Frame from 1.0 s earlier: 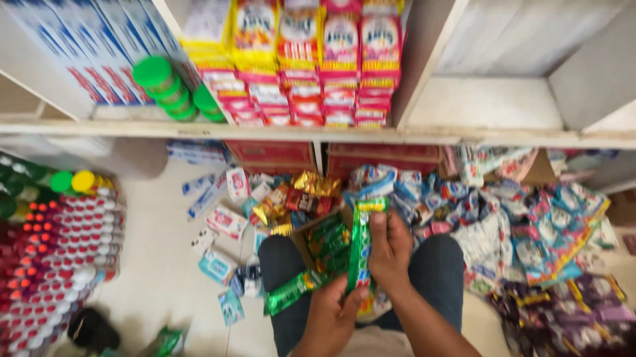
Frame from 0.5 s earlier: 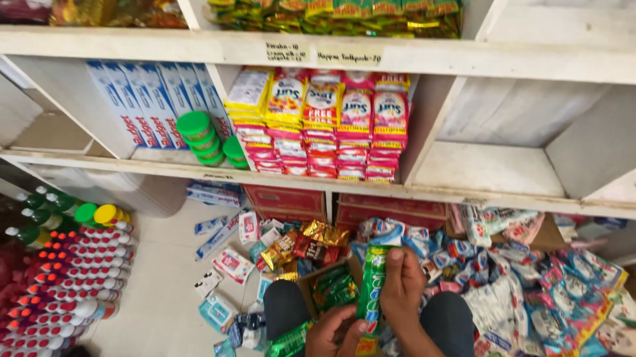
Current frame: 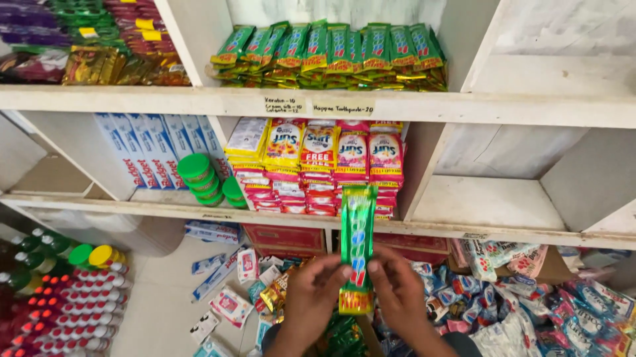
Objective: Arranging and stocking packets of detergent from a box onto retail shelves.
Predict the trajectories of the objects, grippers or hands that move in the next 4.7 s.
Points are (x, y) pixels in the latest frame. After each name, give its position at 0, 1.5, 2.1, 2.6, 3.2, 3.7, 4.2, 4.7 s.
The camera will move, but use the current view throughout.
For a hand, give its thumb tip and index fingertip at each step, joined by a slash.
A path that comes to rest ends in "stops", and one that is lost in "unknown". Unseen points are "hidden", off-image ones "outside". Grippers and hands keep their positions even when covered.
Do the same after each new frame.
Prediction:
green toothpaste sachet: (357, 248) (359, 47) hidden hidden hidden hidden hidden hidden
left hand: (346, 269)/(349, 261) (344, 35)/(338, 30) (247, 313)/(245, 301) outside outside outside outside outside
right hand: (376, 264)/(372, 249) (375, 19)/(370, 12) (360, 267)/(360, 262) outside outside outside outside outside

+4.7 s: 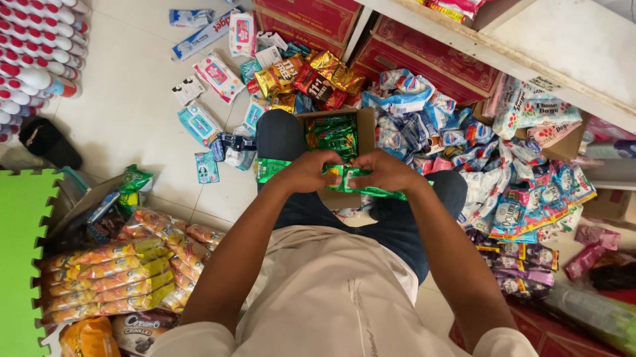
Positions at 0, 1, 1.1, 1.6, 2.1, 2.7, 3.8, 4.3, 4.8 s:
green toothpaste sachet: (386, 185) (424, 176) (418, 177) (411, 156) (386, 150) (493, 169) (493, 138) (425, 171) (410, 172)
green toothpaste sachet: (296, 174) (290, 162) (290, 163) (307, 169) (307, 169) (307, 169) (307, 169) (307, 169) hidden
left hand: (340, 177)/(339, 165) (335, 167)/(332, 152) (335, 168)/(332, 147) (342, 146)/(335, 127) (378, 144)/(381, 90) (474, 254)/(464, 129) (483, 174)/(470, 67) (420, 195)/(433, 155) (345, 168)/(356, 165)
right hand: (350, 185)/(347, 178) (400, 157)/(410, 161) (406, 150)/(408, 154) (450, 144)/(446, 135) (372, 256)/(382, 201) (464, 257)/(497, 140) (559, 234)/(615, 82) (457, 172)/(488, 160) (475, 186)/(487, 159)

